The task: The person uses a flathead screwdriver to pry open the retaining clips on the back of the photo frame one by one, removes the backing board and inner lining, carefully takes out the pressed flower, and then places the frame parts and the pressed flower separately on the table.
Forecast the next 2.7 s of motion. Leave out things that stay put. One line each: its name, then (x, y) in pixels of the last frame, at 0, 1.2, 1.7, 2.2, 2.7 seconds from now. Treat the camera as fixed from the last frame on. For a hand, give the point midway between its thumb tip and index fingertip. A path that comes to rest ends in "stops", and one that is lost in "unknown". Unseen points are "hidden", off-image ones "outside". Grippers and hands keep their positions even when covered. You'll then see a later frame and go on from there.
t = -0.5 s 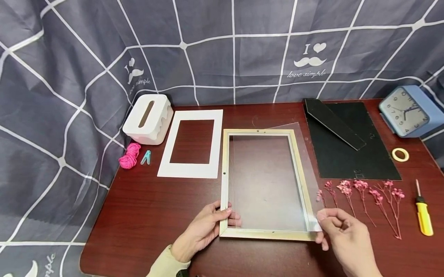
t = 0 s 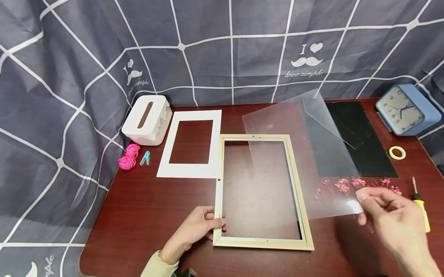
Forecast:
clear plastic sheet: (302, 160) (277, 120) (268, 126) stops
light wooden photo frame: (259, 190) (264, 211) stops
left hand: (229, 222) (221, 248) (218, 243) (218, 240) unknown
right hand: (357, 192) (318, 93) (304, 97) (297, 100) unknown

